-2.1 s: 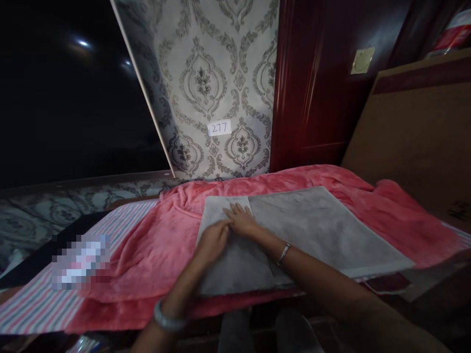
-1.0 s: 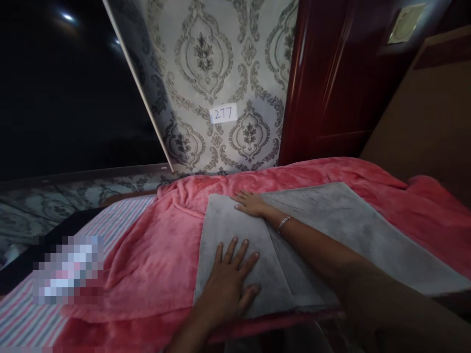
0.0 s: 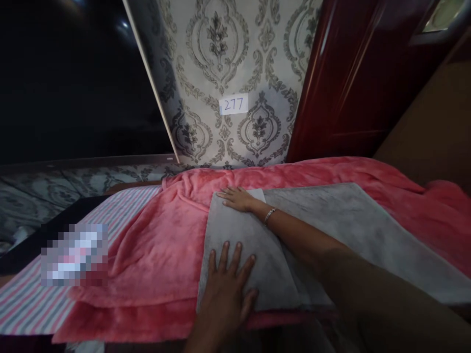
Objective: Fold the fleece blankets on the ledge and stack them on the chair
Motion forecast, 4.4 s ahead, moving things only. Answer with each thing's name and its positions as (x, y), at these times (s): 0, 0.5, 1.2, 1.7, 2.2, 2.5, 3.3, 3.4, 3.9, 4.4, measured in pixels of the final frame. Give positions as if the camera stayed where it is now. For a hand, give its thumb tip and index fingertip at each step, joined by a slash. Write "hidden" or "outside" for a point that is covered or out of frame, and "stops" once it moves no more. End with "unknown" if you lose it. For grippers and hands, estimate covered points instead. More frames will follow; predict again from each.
grey fleece blanket: (309, 235) (304, 233) (286, 231) (289, 232) (282, 235) (268, 234) (262, 237) (261, 239) (259, 235) (255, 234)
left hand: (248, 288)/(257, 257) (247, 280)/(253, 253) (274, 228)/(270, 212) (273, 229)/(271, 214) (241, 205)/(247, 202) (225, 203)/(237, 206) (227, 213)/(228, 193) (221, 219)/(222, 199) (216, 211)/(219, 195) (217, 211)/(220, 196)
right hand: (223, 203)/(217, 193) (265, 241)/(259, 221) (416, 242)/(414, 230) (436, 243)/(423, 241) unknown

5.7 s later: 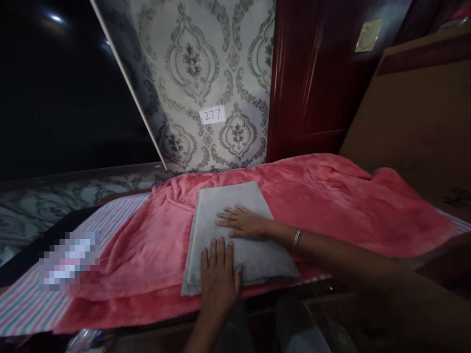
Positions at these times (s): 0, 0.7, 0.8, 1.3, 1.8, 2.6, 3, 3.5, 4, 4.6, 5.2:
left hand: (234, 265)/(232, 245) (233, 268)/(234, 246) (227, 269)/(230, 248) (222, 278)/(223, 250) (218, 272)/(221, 248) (280, 292)/(281, 264) (275, 291)/(281, 262) (229, 259)/(231, 242) (184, 269)/(192, 241) (183, 270)/(202, 254) (181, 281)/(201, 263)
right hand: (227, 237)/(216, 224) (222, 200)/(219, 192) (214, 214)/(207, 205) (201, 206)/(197, 199) (211, 210)/(203, 199) (240, 195)/(236, 188) (243, 188)/(242, 181) (280, 227)/(276, 210) (280, 241)/(270, 222) (274, 254)/(266, 228) (284, 256)/(271, 243)

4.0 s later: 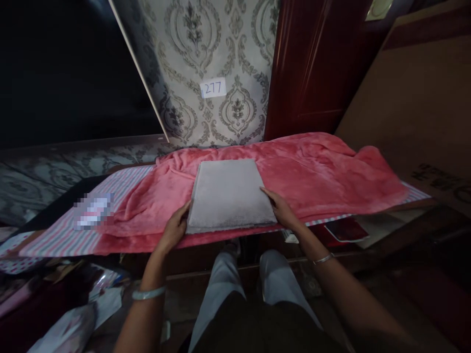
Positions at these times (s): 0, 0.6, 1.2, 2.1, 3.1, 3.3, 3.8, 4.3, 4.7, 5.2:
left hand: (186, 219)/(191, 201) (184, 220)/(200, 210) (183, 226)/(199, 216) (199, 212)/(190, 220) (200, 214)/(192, 219) (199, 214)/(192, 220) (221, 184)/(222, 177) (219, 173)/(213, 168) (218, 175)/(217, 169) (211, 202)/(213, 189)
right hand: (265, 203)/(258, 188) (258, 211)/(255, 193) (267, 213)/(257, 203) (263, 226)/(256, 210) (260, 212)/(251, 205) (226, 216)/(217, 204) (214, 234)/(201, 222) (214, 233)/(200, 219) (215, 231)/(203, 220) (218, 232)/(206, 222)

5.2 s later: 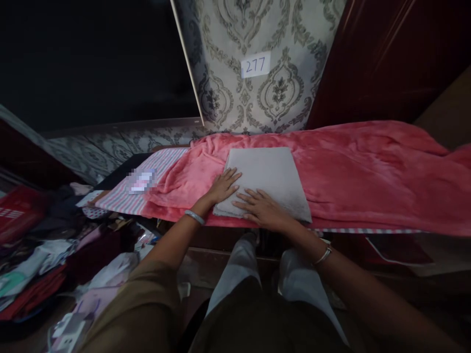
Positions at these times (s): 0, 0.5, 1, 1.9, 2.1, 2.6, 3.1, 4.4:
left hand: (238, 186)/(241, 174) (221, 200)/(227, 195) (221, 203)/(222, 196) (221, 205)/(224, 199) (221, 204)/(223, 198) (221, 205)/(224, 199) (224, 209)/(224, 199) (226, 199)/(227, 204)
right hand: (243, 216)/(232, 205) (283, 227)/(272, 213) (320, 221)/(316, 207) (299, 216)/(294, 213) (305, 218)/(298, 218) (295, 225)/(291, 218) (284, 223)/(279, 217) (260, 207)/(255, 208)

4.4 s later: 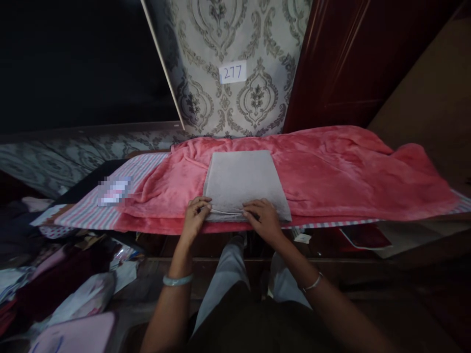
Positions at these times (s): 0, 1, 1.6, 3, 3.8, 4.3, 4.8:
grey fleece blanket: (244, 184) (245, 185) (244, 186) (244, 186) (241, 185) (241, 186) (241, 198)
left hand: (210, 206)/(211, 210) (208, 205)/(211, 210) (208, 205)/(211, 210) (208, 204)/(211, 211) (197, 206)/(204, 197) (193, 208)/(208, 197) (192, 219)/(205, 208)
right hand: (244, 211)/(240, 213) (247, 212)/(240, 209) (230, 209)/(227, 207) (233, 213)/(228, 210) (300, 209)/(290, 198) (288, 210)/(273, 195) (288, 219)/(275, 208)

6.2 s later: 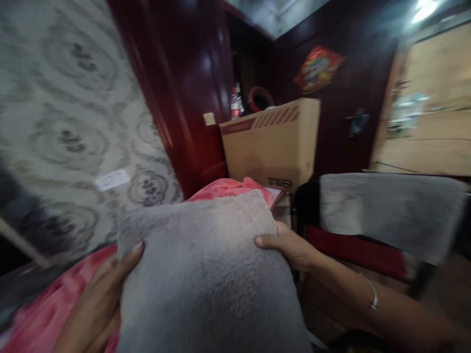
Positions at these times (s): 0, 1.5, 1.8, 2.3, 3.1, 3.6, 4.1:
grey fleece blanket: (210, 275) (377, 194) (382, 199) (385, 192) (384, 195) (390, 199) (400, 205)
left hand: (148, 243)/(152, 237) (331, 156)/(327, 150) (334, 160)/(335, 160) (365, 153)/(355, 143) (324, 190)/(324, 172) unknown
right hand: (257, 240)/(246, 229) (433, 155)/(422, 146) (432, 161)/(424, 162) (405, 154)/(404, 148) (396, 172)/(395, 163) (377, 163)/(369, 154) (246, 260)/(240, 260)

